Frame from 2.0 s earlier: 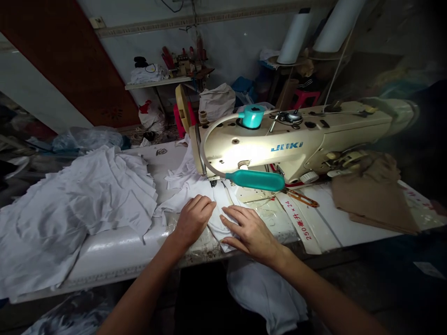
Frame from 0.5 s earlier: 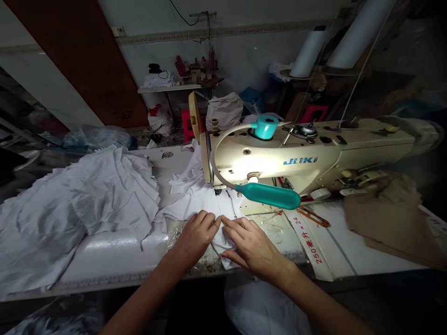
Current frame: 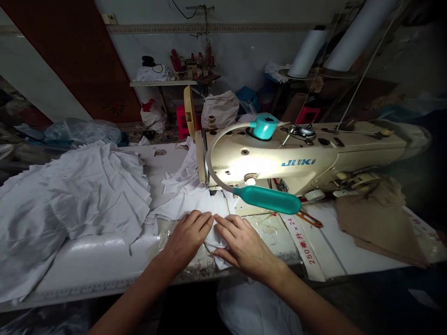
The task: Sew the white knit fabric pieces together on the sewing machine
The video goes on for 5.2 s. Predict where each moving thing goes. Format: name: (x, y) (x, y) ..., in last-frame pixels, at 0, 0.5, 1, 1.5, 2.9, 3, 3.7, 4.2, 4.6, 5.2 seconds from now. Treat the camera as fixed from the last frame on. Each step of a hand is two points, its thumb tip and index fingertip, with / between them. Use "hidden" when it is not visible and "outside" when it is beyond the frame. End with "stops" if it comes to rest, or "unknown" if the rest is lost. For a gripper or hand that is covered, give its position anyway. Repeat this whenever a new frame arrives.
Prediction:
white knit garment piece: (204, 207) (201, 201) (201, 199) (204, 198) (192, 204) (192, 204) (194, 208) stops
left hand: (206, 227)/(215, 218) (201, 218)/(213, 207) (200, 207)/(211, 196) (195, 187)/(203, 190) (200, 217)/(210, 204) (200, 217)/(210, 204) (207, 212)/(210, 215) (208, 206)/(207, 213) (208, 211)/(211, 214) (208, 224)/(213, 223)
right hand: (213, 252)/(213, 228) (210, 242)/(211, 216) (210, 230)/(209, 207) (218, 226)/(208, 219) (229, 211)/(224, 205) (228, 211)/(223, 203) (228, 220)/(218, 211) (225, 219)/(223, 220) (216, 229)/(214, 214) (218, 231)/(213, 219)

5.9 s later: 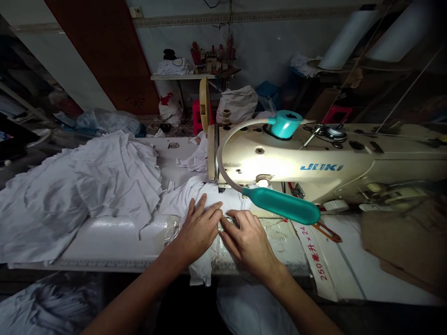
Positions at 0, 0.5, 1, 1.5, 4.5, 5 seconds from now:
white knit garment piece: (204, 202) (202, 198) (202, 194) (203, 192) (187, 158) (187, 158)
white knit panel with straps: hidden hidden hidden hidden (125, 197) (129, 238)
left hand: (212, 222)/(221, 217) (212, 215)/(221, 210) (211, 212)/(220, 208) (212, 212)/(221, 206) (127, 192)/(125, 197) (177, 225)/(188, 217)

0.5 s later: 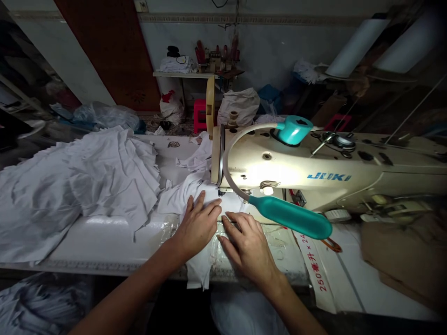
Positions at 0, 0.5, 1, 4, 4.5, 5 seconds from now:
white knit garment piece: (201, 201) (202, 197) (203, 195) (187, 159) stops
white knit panel with straps: hidden hidden hidden (120, 196) (122, 243) (214, 283)
left hand: (210, 219)/(220, 214) (210, 215)/(219, 212) (211, 215)/(220, 209) (123, 191)/(120, 196) (176, 230)/(187, 222) (198, 255)/(201, 259)

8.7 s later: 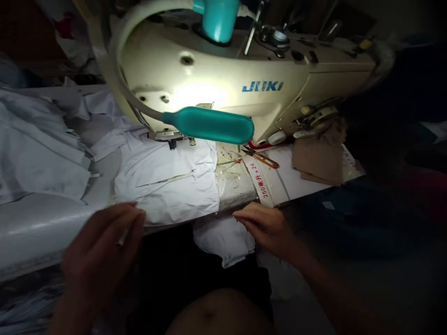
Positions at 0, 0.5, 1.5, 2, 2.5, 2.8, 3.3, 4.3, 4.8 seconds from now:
small white knit piece: (223, 238) (227, 235) (228, 244) (194, 256) (96, 139) (127, 154) (133, 153) (132, 146) (132, 150)
left hand: (142, 216)/(143, 210) (226, 266)/(231, 264) (223, 230)/(218, 237) (192, 227)/(189, 233) (34, 51)/(42, 61) (159, 162)/(163, 166) (157, 172)/(163, 171) (164, 163)/(168, 164) (161, 170)/(170, 164)
right hand: (243, 218)/(234, 217) (251, 269)/(239, 257) (224, 228)/(219, 221) (204, 256)/(209, 258) (205, 146)/(200, 139) (180, 151)/(180, 152) (178, 152)/(183, 157) (174, 149)/(178, 155) (175, 153)/(176, 156)

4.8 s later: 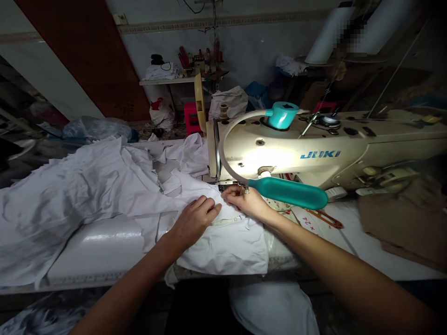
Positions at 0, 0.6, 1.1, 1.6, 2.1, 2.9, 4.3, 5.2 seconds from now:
white knit panel with straps: (225, 235) (225, 235) (219, 236) (222, 237) (219, 236) (216, 231) (221, 231) (227, 230)
small white knit piece: (195, 191) (196, 192) (198, 193) (198, 190) (191, 188) (187, 184) (191, 184) (192, 184)
left hand: (213, 210)/(221, 206) (209, 212)/(221, 208) (206, 217)/(223, 210) (216, 207)/(223, 201) (211, 198)/(220, 190) (207, 192)/(217, 185) (211, 201)/(218, 195) (210, 206)/(222, 198)
right hand: (226, 197)/(225, 199) (225, 197)/(224, 198) (223, 228)/(222, 209) (224, 229)/(223, 210) (223, 224)/(223, 205) (223, 215)/(222, 197) (225, 213)/(223, 195) (353, 215)/(353, 193)

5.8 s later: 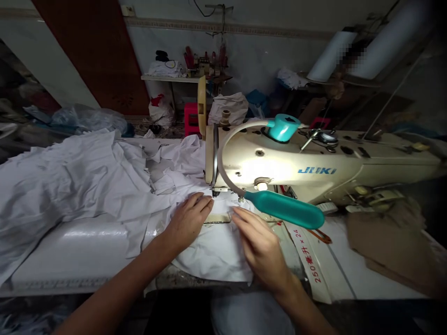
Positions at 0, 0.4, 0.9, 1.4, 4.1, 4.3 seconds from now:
white knit panel with straps: (211, 240) (211, 239) (208, 240) (210, 240) (228, 245) (222, 248)
small white knit piece: (184, 188) (183, 189) (183, 189) (184, 188) (192, 207) (190, 211)
left hand: (200, 212)/(214, 203) (200, 211)/(214, 202) (204, 213)/(214, 201) (201, 208)/(212, 196) (204, 232)/(215, 223) (187, 246)/(205, 243)
right hand: (248, 230)/(230, 215) (226, 216)/(224, 200) (216, 221)/(215, 202) (219, 218)/(217, 200) unknown

